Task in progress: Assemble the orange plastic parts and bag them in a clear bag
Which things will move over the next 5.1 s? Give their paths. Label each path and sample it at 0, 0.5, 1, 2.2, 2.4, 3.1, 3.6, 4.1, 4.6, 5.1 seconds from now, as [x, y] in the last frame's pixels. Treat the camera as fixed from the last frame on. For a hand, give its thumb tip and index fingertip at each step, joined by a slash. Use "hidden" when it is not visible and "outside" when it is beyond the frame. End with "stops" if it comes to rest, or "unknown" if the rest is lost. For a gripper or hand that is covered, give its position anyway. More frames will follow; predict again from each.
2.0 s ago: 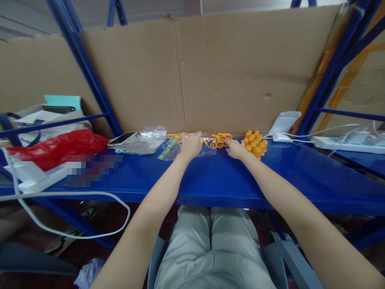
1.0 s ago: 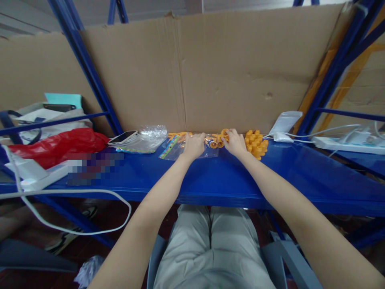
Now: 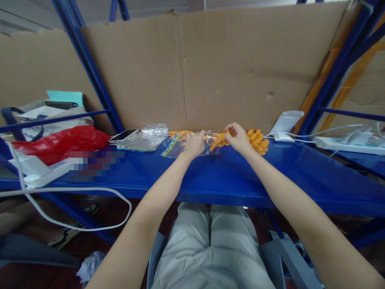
orange plastic assembly with cups: [223, 138] [210, 146] [194, 149] [185, 147] [185, 147] [179, 149] stops
orange plastic assembly with cups: [218, 142] [218, 142] [218, 142] [218, 142] [218, 142] [218, 142] [218, 142] [222, 142] [222, 142] [226, 122]
left hand: [202, 139]/[206, 135] [206, 141]/[212, 136] [206, 143]/[213, 137] [206, 140]/[215, 133] [205, 140]/[214, 133] [202, 139]/[209, 130] stops
right hand: [226, 134]/[225, 131] [209, 150]/[210, 145] [206, 157]/[207, 155] [195, 150]/[198, 149] [193, 150]/[194, 148] [223, 128]/[220, 129] [218, 145]/[213, 142] [215, 145]/[220, 141] [215, 146]/[220, 142] [227, 116]/[230, 117]

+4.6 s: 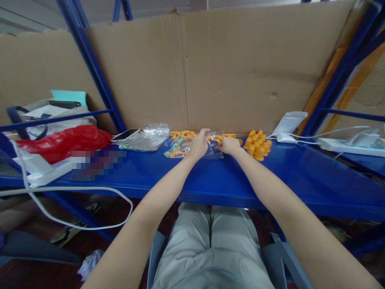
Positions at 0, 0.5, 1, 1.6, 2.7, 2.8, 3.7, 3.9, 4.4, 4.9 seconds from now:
orange plastic assembly with cups: [224, 142] [228, 122] [234, 128] [217, 137] [208, 141] [207, 141] [192, 148] [191, 148] [183, 149] [183, 149]
right hand: [217, 147]/[222, 142] [229, 117]/[232, 118] [239, 105]/[238, 116] [219, 127]/[225, 130] [213, 145]/[213, 144] [211, 143]/[212, 143] [203, 151]/[200, 148] [203, 154]/[198, 148] [215, 147]/[207, 149] [234, 146]/[226, 144]

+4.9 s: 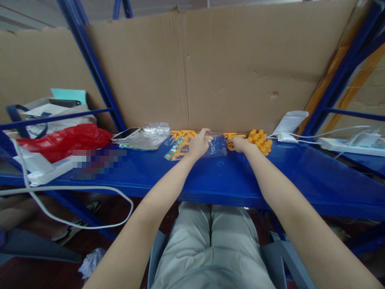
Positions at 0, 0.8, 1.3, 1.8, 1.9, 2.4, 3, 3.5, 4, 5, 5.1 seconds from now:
orange plastic assembly with cups: [232, 144] [229, 133] [228, 138] [226, 137] [224, 137] [230, 132] [215, 142] [212, 144] [211, 144] [205, 149] [204, 148]
left hand: [204, 138]/[210, 131] [204, 138]/[210, 131] [204, 138]/[210, 131] [204, 138]/[210, 131] [204, 138]/[210, 131] [204, 137]/[210, 130] [204, 138]/[212, 129] [204, 138]/[213, 128] [204, 136]/[213, 129] [199, 133]/[207, 126] [196, 136]/[200, 132]
right hand: [235, 146]/[227, 143] [227, 131]/[227, 127] [225, 142]/[223, 141] [222, 145]/[224, 144] [223, 145]/[225, 144] [235, 133]/[231, 131] [222, 144]/[220, 144] [223, 146]/[220, 143] [220, 146]/[217, 146] [209, 147]/[213, 149] [209, 147]/[212, 148]

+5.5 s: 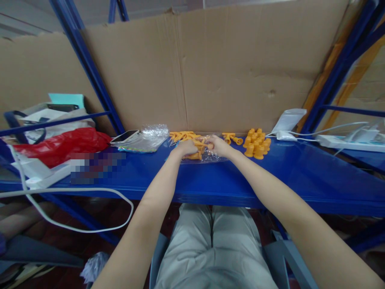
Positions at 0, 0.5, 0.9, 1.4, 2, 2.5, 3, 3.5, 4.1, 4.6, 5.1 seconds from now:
right hand: [209, 149]/[203, 145] [209, 149]/[205, 140] [211, 148]/[210, 146] [209, 144]/[210, 141] [208, 147]/[205, 146] [206, 144]/[203, 144] [207, 147]/[202, 145] [209, 146]/[203, 147] [208, 146]/[204, 148] [209, 147]/[204, 148] [232, 134]/[231, 132]

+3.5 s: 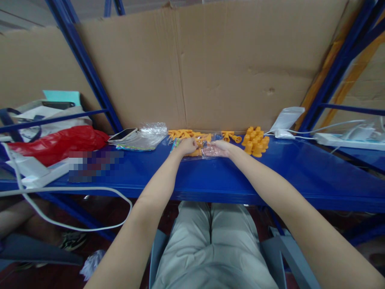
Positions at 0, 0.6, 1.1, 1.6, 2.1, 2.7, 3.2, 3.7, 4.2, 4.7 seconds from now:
right hand: [208, 145]/[202, 145] [206, 144]/[203, 147] [208, 146]/[202, 146] [231, 133]/[230, 131] [232, 141]/[231, 137] [230, 125]/[231, 119] [232, 125]/[233, 116] [234, 124]/[233, 116] [225, 137]/[228, 134] [227, 144]/[229, 143]

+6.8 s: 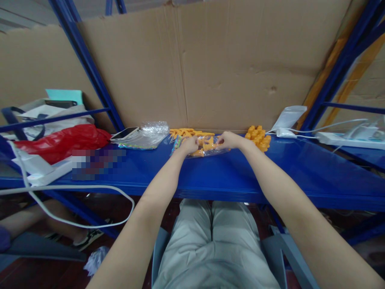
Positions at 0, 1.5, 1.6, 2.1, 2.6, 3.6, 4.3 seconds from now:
orange plastic assembly with cups: [215, 143] [209, 144] [209, 144] [209, 143] [207, 145] [206, 145] [200, 147]
left hand: [195, 144]/[198, 145] [204, 138]/[203, 139] [204, 138]/[203, 139] [203, 138]/[203, 140] [205, 139]/[204, 141] [205, 138]/[205, 140] [187, 128]/[188, 129]
right hand: [220, 147]/[218, 149] [213, 146]/[205, 140] [212, 146]/[205, 140] [212, 142]/[209, 134] [211, 144]/[211, 138] [204, 145]/[209, 146] [205, 152]/[207, 150]

